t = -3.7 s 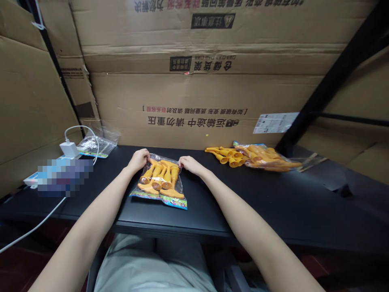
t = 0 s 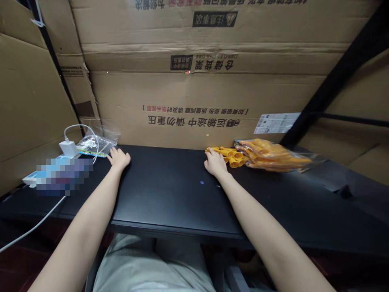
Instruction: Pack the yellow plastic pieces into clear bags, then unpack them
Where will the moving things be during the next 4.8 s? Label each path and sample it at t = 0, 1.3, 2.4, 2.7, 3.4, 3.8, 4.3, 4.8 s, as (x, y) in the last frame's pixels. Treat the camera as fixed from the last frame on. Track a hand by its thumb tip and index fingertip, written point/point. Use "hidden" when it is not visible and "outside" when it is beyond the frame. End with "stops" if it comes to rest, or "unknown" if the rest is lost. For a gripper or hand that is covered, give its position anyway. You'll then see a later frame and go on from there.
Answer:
clear bag with colorful header: (97, 143) (159, 149) (147, 151) (147, 152) (154, 154) (161, 157) (167, 160) (175, 159)
yellow plastic piece: hidden (209, 151) (193, 154) (190, 151) (176, 161) (171, 162) (169, 165) (165, 162)
left hand: (127, 154)/(120, 150) (149, 159)/(144, 160) (145, 158)/(142, 154) (145, 158)/(142, 154) (149, 160)/(148, 156) (153, 157)/(154, 155) (140, 147)/(144, 149) (144, 147)/(150, 150)
right hand: (208, 159)/(205, 153) (211, 159)/(210, 156) (196, 160)/(196, 157) (192, 157)/(192, 155) (180, 165)/(179, 162) (175, 168)/(175, 164) (177, 171)/(177, 166) (170, 169)/(171, 167)

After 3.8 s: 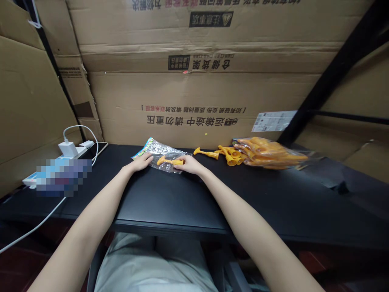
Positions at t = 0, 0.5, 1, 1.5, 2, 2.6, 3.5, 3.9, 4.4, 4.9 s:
clear bag with colorful header: (160, 157) (166, 159) (174, 158) (174, 159) (173, 159) (172, 161) (147, 157) (154, 161) (165, 166) (167, 166)
yellow plastic piece: (170, 161) (168, 164) (164, 161) (161, 162) (159, 163) (159, 163) (143, 162) (148, 165) (157, 170) (160, 171)
yellow plastic piece: (207, 153) (207, 153) (207, 153) (207, 153) (207, 153) (204, 152) (181, 154) (171, 159) (166, 159) (162, 158)
left hand: (152, 157)/(154, 154) (139, 147)/(143, 148) (143, 147)/(149, 149) (145, 147)/(149, 150) (146, 149)/(148, 150) (155, 157)/(155, 161) (140, 154)/(142, 153) (147, 156)/(148, 153) (159, 160)/(161, 156) (162, 161)/(162, 156)
right hand: (174, 167)/(174, 163) (176, 170)/(176, 165) (169, 168)/(170, 166) (167, 169)/(166, 164) (169, 169)/(166, 163) (208, 151)/(203, 150) (187, 157)/(186, 153) (176, 163)/(175, 158) (172, 166)/(168, 161) unknown

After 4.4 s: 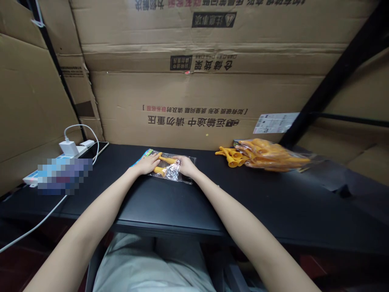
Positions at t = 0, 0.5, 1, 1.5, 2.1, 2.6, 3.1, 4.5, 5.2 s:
clear bag with colorful header: (165, 166) (168, 166) (161, 163) (150, 158) (151, 158) (152, 159) (152, 161) (158, 164) (157, 162)
yellow plastic piece: (157, 170) (161, 171) (154, 167) (145, 163) (146, 163) (147, 164) (148, 165) (156, 170) (156, 168)
yellow plastic piece: (167, 160) (162, 158) (158, 157) (148, 153) (149, 154) (150, 154) (151, 155) (159, 160) (157, 158)
yellow plastic piece: hidden hidden hidden (226, 152) (206, 158) (189, 159) (183, 154) (171, 159) (164, 155)
left hand: (160, 160)/(162, 156) (162, 161)/(163, 157) (155, 157)/(154, 153) (144, 154)/(143, 151) (144, 154)/(144, 151) (146, 155)/(145, 151) (147, 156)/(146, 152) (157, 160)/(153, 155) (156, 159)/(150, 151)

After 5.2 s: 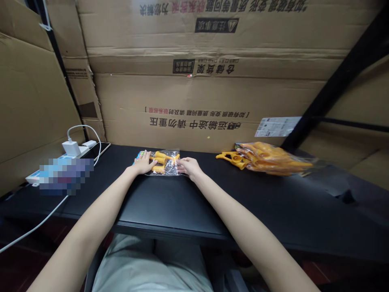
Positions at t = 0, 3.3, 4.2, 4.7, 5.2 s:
yellow plastic piece: hidden (233, 155) (233, 155) (230, 153) (202, 152)
left hand: (157, 160)/(151, 152) (88, 159)/(83, 154) (160, 160)/(159, 155) (152, 158)/(152, 153) (152, 159)/(152, 152)
right hand: (175, 161)/(179, 161) (176, 164)/(175, 159) (182, 155)/(182, 153) (228, 163)/(229, 156) (198, 155)/(196, 149)

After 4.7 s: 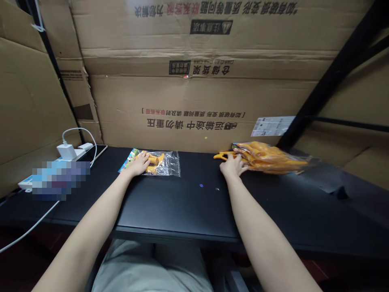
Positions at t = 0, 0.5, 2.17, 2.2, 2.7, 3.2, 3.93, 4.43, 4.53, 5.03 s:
clear bag with colorful header: (152, 163) (152, 163) (161, 166) (161, 166) (162, 166) (161, 165) (157, 163) (158, 163) (158, 164) (161, 164)
yellow plastic piece: (227, 153) (199, 153) (168, 164) (168, 164) (162, 165) (159, 164) hidden hidden hidden hidden
yellow plastic piece: (222, 157) (222, 157) (222, 157) (222, 157) (222, 157) (222, 157) (197, 162) (181, 165) (178, 165) (173, 165)
left hand: (149, 160)/(149, 154) (150, 160)/(150, 154) (153, 155)/(152, 150) (153, 155)/(152, 150) (150, 153)/(150, 149) (150, 158)/(148, 150) (145, 156)/(142, 149) (144, 158)/(144, 150) (145, 158)/(145, 150) (147, 157)/(147, 151)
right hand: (225, 163)/(227, 156) (195, 155)/(193, 150) (171, 170)/(169, 170) (171, 170)/(170, 170) (173, 168)/(172, 163) (196, 156)/(194, 154) unknown

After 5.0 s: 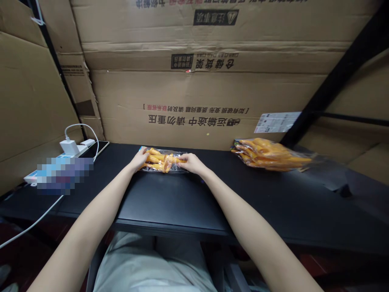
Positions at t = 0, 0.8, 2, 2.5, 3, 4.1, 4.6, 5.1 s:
right hand: (177, 165)/(173, 161) (174, 163)/(177, 161) (175, 164)/(177, 162) (175, 164)/(177, 162) (175, 164)/(177, 162) (172, 164)/(176, 164) (178, 155)/(177, 161) (189, 155)/(190, 156)

